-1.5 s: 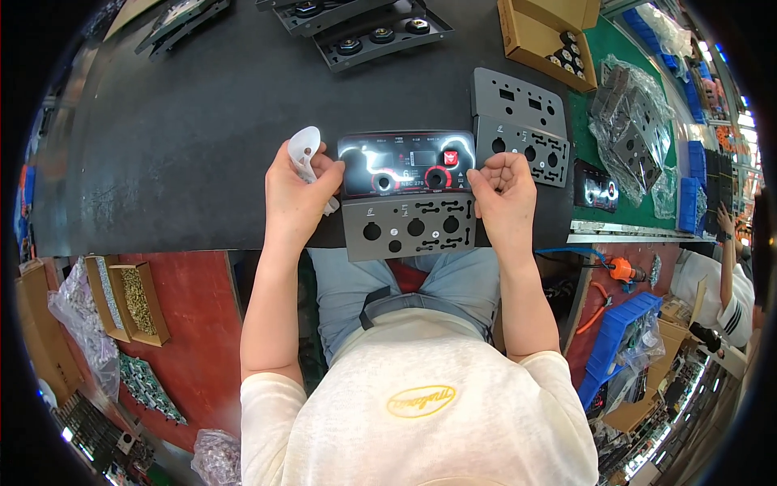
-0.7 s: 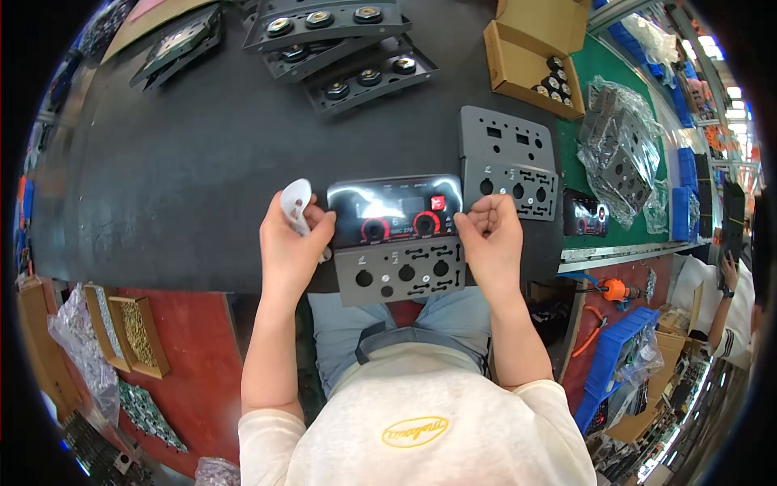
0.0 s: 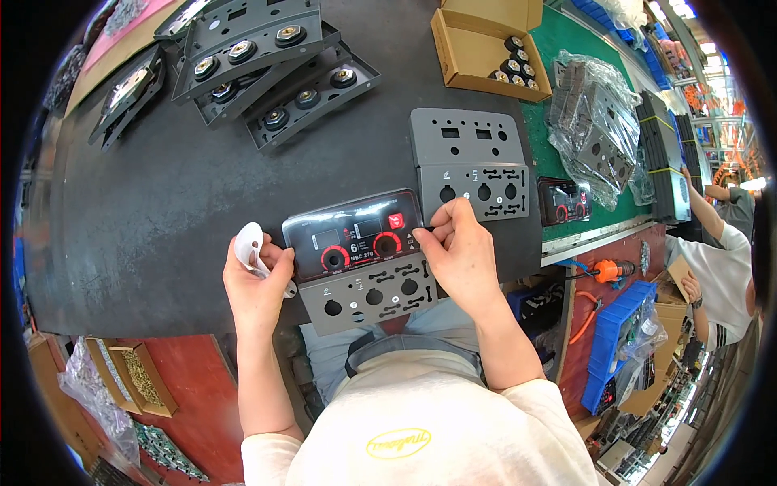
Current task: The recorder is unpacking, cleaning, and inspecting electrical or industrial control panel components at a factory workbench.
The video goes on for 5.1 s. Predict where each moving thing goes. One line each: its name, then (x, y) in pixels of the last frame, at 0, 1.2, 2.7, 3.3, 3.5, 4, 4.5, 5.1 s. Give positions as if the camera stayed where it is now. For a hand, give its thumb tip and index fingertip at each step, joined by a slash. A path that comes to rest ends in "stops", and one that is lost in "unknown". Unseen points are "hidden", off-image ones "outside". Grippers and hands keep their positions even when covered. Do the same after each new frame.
gray control panel with black-red faceplate: (359, 262) (382, 302) (193, 260) (216, 254) (207, 251) (199, 284) stops
black-red faceplate sticker: (563, 202) (563, 202) (563, 202) (563, 202) (563, 202) (558, 196) (523, 280) (416, 376)
crumpled white backing paper: (251, 249) (312, 359) (131, 316) (150, 259) (155, 241) (238, 312) (401, 368) (403, 382)
left hand: (287, 252)/(269, 236) (294, 333)/(311, 305) (98, 317)/(98, 298) (190, 201)/(177, 194) (201, 197)/(175, 192) (262, 287)/(237, 268) (415, 346)/(417, 336) (439, 388)/(430, 383)
right hand: (423, 234)/(441, 224) (421, 328)/(407, 312) (458, 281)/(465, 263) (498, 269)/(505, 260) (565, 236)/(572, 216) (559, 212)/(556, 199) (538, 286)/(544, 286) (453, 377)/(443, 384)

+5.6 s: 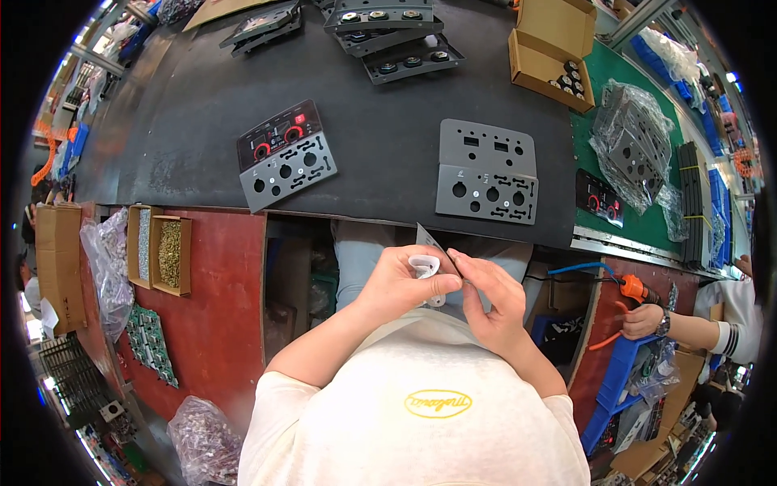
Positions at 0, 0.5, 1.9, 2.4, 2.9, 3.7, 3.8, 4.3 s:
black-red faceplate sticker: (437, 249) (447, 245) (530, 218) (567, 240) (542, 185) (482, 164) (485, 157) (488, 164)
crumpled white backing paper: (425, 267) (426, 266) (330, 224) (446, 208) (431, 242) (389, 210) (396, 209) (413, 190)
left hand: (455, 280)/(454, 277) (448, 282)/(446, 275) (335, 167)/(329, 152) (458, 222)/(452, 198) (470, 230)/(464, 224) (425, 164)/(420, 167) (429, 158)/(425, 163) (438, 166)/(429, 174)
right hand: (468, 283)/(459, 260) (482, 272)/(476, 262) (571, 240)/(558, 233) (605, 258)/(599, 251) (540, 248)/(555, 240) (535, 175)/(532, 170) (538, 170)/(535, 162) (539, 175)/(547, 172)

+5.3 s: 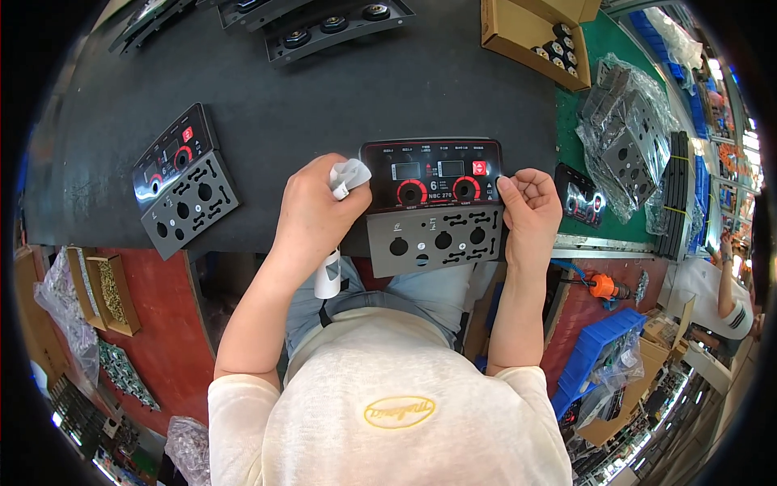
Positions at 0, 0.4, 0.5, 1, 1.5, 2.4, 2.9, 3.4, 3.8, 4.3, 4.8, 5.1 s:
gray metal panel with cutouts: (433, 215) (433, 215) (433, 215) (433, 215) (433, 215) (426, 205) (412, 252) (348, 304) (341, 329) (410, 336) (344, 327) (218, 257)
black-red faceplate sticker: (432, 175) (427, 174) (427, 175) (427, 174) (428, 174) (431, 171) (416, 231) (349, 282) (334, 304) (410, 329) (324, 313) (185, 229)
crumpled white backing paper: (342, 194) (340, 190) (340, 189) (341, 188) (342, 190) (328, 254) (322, 279) (261, 320) (251, 372) (364, 393) (308, 400) (200, 335)
left hand: (359, 187)/(351, 184) (356, 188)/(349, 186) (357, 187)/(349, 187) (354, 188)/(347, 187) (354, 186)/(347, 187) (349, 205)/(354, 180) (355, 249)/(336, 204) (283, 327)/(272, 305) (269, 393)/(273, 352) (406, 350)/(405, 339) (309, 346)/(314, 333) (155, 278)/(164, 249)
right hand: (502, 179)/(515, 173) (496, 179)/(510, 174) (495, 179)/(510, 174) (493, 178)/(509, 179) (492, 178)/(508, 178) (486, 186)/(496, 184) (471, 234)/(497, 210) (413, 244)/(421, 205) (418, 223)/(402, 188) (475, 267)/(491, 218) (401, 215)/(391, 172) (263, 207)/(267, 168)

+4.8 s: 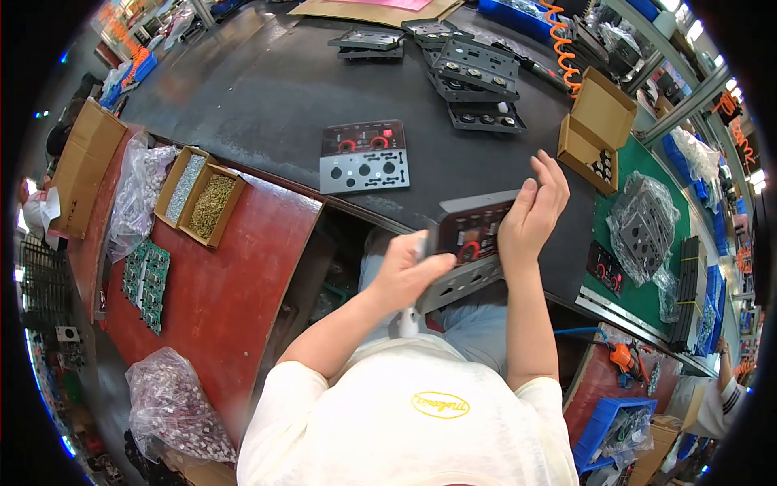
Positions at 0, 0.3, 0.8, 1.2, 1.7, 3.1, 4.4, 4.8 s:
gray metal panel with cutouts: (471, 258) (384, 202) (364, 154) (368, 158) (361, 172) (318, 126) stops
black-red faceplate sticker: (474, 231) (381, 170) (360, 127) (363, 133) (357, 144) (317, 104) stops
crumpled white backing paper: (409, 318) (333, 244) (307, 195) (309, 208) (324, 229) (265, 171) (393, 201) (395, 260)
left hand: (447, 258)/(454, 252) (343, 180)/(358, 172) (320, 135)/(320, 150) (329, 154)/(326, 169) (340, 188)/(328, 168) (290, 131)/(282, 136) (419, 160)/(422, 140) (428, 216)/(428, 201)
right hand: (530, 184)/(530, 166) (442, 183)/(441, 172) (404, 133)/(403, 130) (407, 143)/(415, 150) (421, 130)/(428, 117) (514, 206)/(520, 191) (641, 268)/(655, 274) (608, 226)/(634, 196)

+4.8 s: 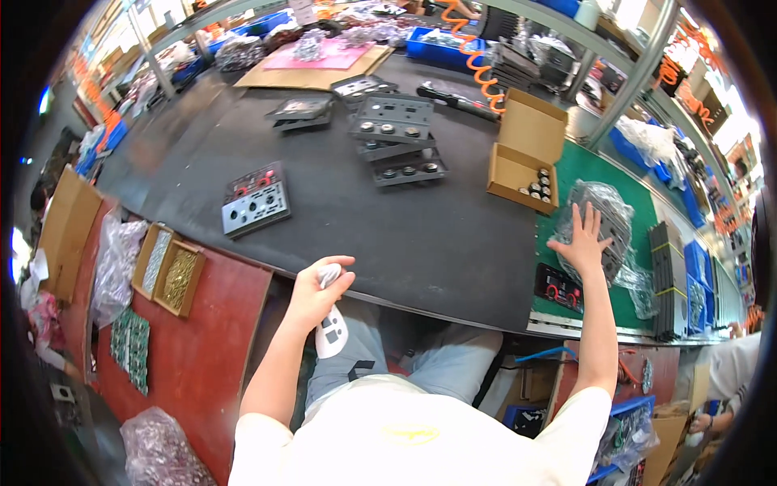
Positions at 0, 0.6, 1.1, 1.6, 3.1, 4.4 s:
crumpled white backing paper: (330, 318) (352, 309) (452, 317) (520, 286) (553, 248) (434, 302)
plastic bag of gray metal panels: (597, 228) (612, 233) (606, 239) (597, 244) (607, 245) (586, 249)
left hand: (355, 275)/(355, 261) (376, 269)/(378, 256) (489, 290)/(493, 278) (566, 264)/(554, 243) (586, 215)/(583, 194) (457, 268)/(456, 233)
right hand: (560, 244)/(582, 207) (617, 261)/(627, 235) (588, 265)/(598, 246) (621, 264)/(611, 270) (661, 333)/(660, 332) (659, 280)/(665, 281)

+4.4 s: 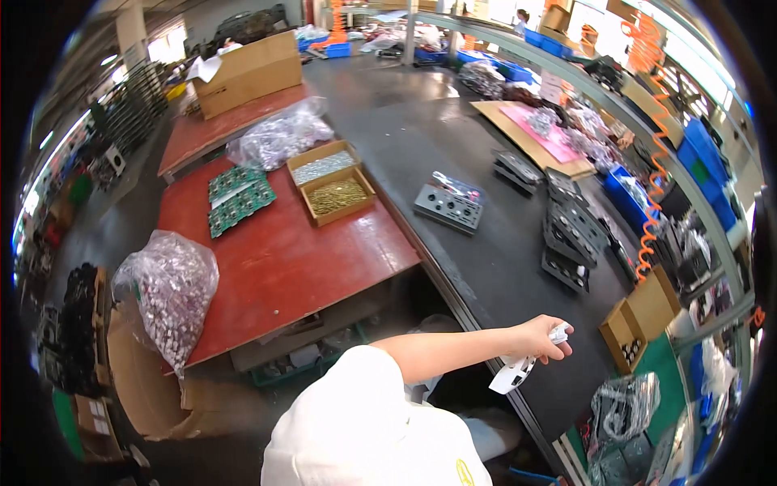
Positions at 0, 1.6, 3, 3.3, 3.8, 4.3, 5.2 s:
crumpled white backing paper: (520, 367) hidden (519, 331) (524, 336) (514, 350) (506, 349) (485, 334)
black-red faceplate sticker: (590, 429) (590, 429) (590, 429) (590, 429) (586, 421) (591, 410) (580, 375)
left hand: (556, 352)/(568, 330) (512, 294)/(511, 300) (541, 288)/(538, 310) (538, 310)/(529, 327) (534, 333)/(534, 349) (526, 335)/(526, 347) (507, 320)/(508, 329)
right hand: (651, 473)/(654, 478) (530, 320)/(546, 318) (506, 351)/(513, 350) (498, 384)/(519, 374) (575, 436)/(587, 424) (586, 426)/(595, 412) (562, 378)/(578, 362)

